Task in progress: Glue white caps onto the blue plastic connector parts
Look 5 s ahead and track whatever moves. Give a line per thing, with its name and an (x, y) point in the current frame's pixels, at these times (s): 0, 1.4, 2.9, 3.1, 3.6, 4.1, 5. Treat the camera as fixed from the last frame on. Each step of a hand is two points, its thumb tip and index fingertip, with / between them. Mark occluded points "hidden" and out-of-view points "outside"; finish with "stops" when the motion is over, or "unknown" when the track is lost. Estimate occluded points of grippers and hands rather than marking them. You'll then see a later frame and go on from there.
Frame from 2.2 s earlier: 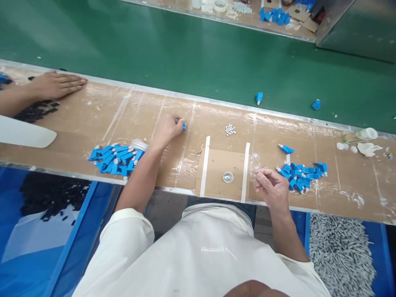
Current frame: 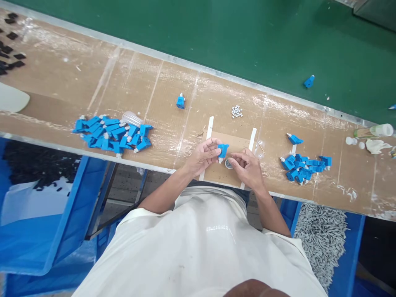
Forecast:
blue plastic connector with white tip: (223, 151) (229, 161) (224, 161) (223, 161) (214, 145) (216, 142) (210, 145)
blue plastic connector with white tip: (309, 82) (309, 82) (309, 82) (309, 82) (309, 82) (261, 65) (275, 125)
thin wooden glue stick: (231, 160) (239, 166) (238, 165) (240, 162) hidden hidden hidden
left hand: (223, 151)/(220, 145) (229, 161)/(235, 158) (226, 162)/(233, 158) (225, 161)/(231, 158) (213, 151)/(220, 149) (212, 150)/(221, 148) (210, 150)/(220, 149)
right hand: (229, 159)/(227, 157) (248, 167)/(242, 163) (251, 165)/(243, 165) (248, 163)/(242, 161) (256, 124)/(254, 118) (260, 71)/(258, 70) (237, 119)/(234, 121)

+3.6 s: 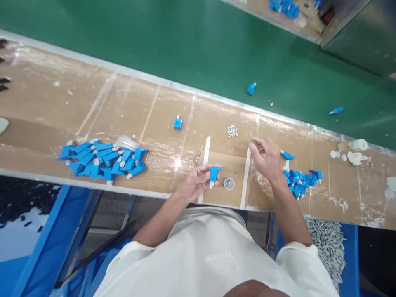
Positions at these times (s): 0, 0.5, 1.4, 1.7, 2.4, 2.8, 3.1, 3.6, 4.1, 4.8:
blue plastic connector with white tip: (214, 174) (214, 175) (213, 175) (214, 175) (230, 175) (233, 178) (232, 178) (231, 176) (233, 178) (194, 147)
blue plastic connector with white tip: (251, 88) (251, 89) (267, 144) stops
small white cap: hidden hidden hidden (229, 135) (238, 179) (240, 183) (239, 183) (235, 184) hidden hidden
left hand: (212, 175)/(218, 170) (210, 173)/(218, 169) (208, 174)/(217, 170) (210, 173)/(220, 169) (230, 175)/(232, 166) (234, 180)/(234, 170) (234, 182)/(233, 170) (236, 187)/(231, 170) (236, 185)/(233, 172) (198, 146)/(194, 137)
right hand: (250, 144)/(248, 138) (250, 93)/(248, 93) (231, 138)/(229, 139) (231, 137)/(230, 138) (239, 178)/(238, 181) (242, 183)/(238, 185) (240, 182)/(238, 186) (238, 183)/(237, 188) (238, 186)/(240, 186) (245, 178)/(242, 182)

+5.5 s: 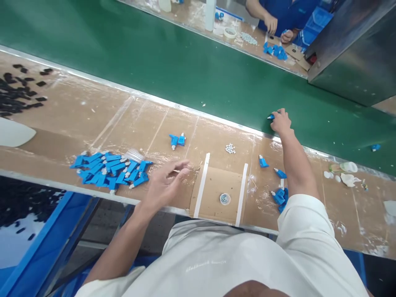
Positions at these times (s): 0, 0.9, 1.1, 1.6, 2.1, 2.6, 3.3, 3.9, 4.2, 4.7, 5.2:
blue plastic connector with white tip: (272, 116) (232, 191) (208, 185) (204, 187) (207, 188) (215, 199) (217, 203) (217, 206) stops
thin wooden glue stick: hidden hidden hidden (226, 194) (225, 197) (235, 196) (228, 199) stops
left hand: (190, 167)/(189, 162) (230, 180)/(228, 181) (209, 173)/(208, 176) (208, 178)/(207, 175) (210, 182)/(208, 180) (216, 193)/(219, 193) (220, 198)/(219, 200) (219, 201)/(222, 203) (218, 202)/(224, 204) (219, 204)/(228, 203) (220, 206)/(226, 205)
right hand: (267, 117)/(269, 117) (229, 195)/(236, 177) (228, 195)/(229, 186) (221, 194)/(222, 189) (226, 200)/(220, 200) (243, 194)/(240, 193) (234, 201)/(229, 198) (230, 200)/(225, 199) (237, 198)/(233, 196) stops

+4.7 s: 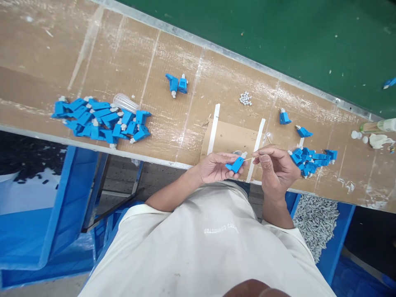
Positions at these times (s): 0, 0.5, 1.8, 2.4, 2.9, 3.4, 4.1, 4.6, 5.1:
blue plastic connector with white tip: (236, 164) (237, 164) (227, 155) (238, 162) (237, 163) (237, 164) (224, 152) (221, 147) (222, 149)
thin wooden glue stick: (250, 158) (250, 157) (274, 143) (253, 159) (249, 159) (246, 159) (242, 154) hidden hidden
left hand: (236, 162)/(247, 161) (237, 164)/(245, 163) (226, 152)/(236, 151) (239, 160)/(245, 161) (239, 160)/(243, 161) (240, 160)/(244, 161) (225, 148)/(228, 150) (220, 144)/(224, 144) (223, 143)/(225, 145)
right hand: (262, 155)/(258, 153) (259, 154)/(256, 152) (286, 141)/(280, 140) (267, 158)/(261, 156) (258, 160)/(253, 157) (253, 159)/(247, 157) (247, 153)/(242, 153) (260, 120)/(258, 118) (284, 110)/(281, 111)

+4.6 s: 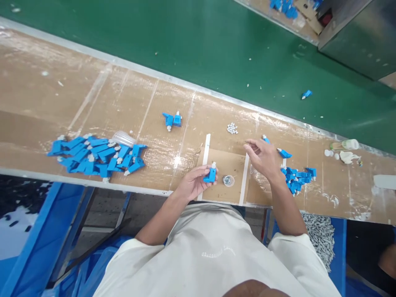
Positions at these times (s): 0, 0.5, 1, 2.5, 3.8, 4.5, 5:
blue plastic connector with white tip: (211, 174) (213, 175) (213, 174) (229, 176) (225, 175) stops
small white cap: hidden hidden hidden (244, 180) (235, 176) (230, 177) (230, 176)
left hand: (211, 171)/(214, 170) (213, 171)/(215, 171) (214, 168)/(217, 172) (230, 172)/(233, 172) (226, 172)/(229, 171) (226, 175)/(229, 173) (228, 175)/(231, 173)
right hand: (244, 147)/(242, 145) (263, 138)/(261, 138) (237, 128)/(235, 134) (253, 173)/(248, 173) (237, 173)/(236, 175) (229, 176)/(230, 179) (227, 175)/(230, 180)

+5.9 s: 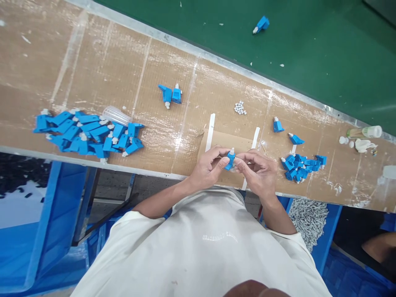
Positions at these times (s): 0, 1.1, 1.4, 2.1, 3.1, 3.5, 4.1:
blue plastic connector with white tip: (230, 160) (229, 170) (229, 171) (228, 171) (231, 177) (231, 179) (228, 184)
left hand: (234, 161)/(235, 157) (232, 164)/(230, 168) (231, 165)/(227, 169) (233, 167)/(227, 170) (237, 173)/(231, 179) (236, 171)/(231, 177) (230, 180)/(229, 178)
right hand: (233, 159)/(233, 162) (242, 168)/(236, 169) (246, 168)/(234, 169) (243, 171)/(232, 173) (238, 178)/(231, 172) (243, 177)/(231, 170) (245, 190)/(226, 177)

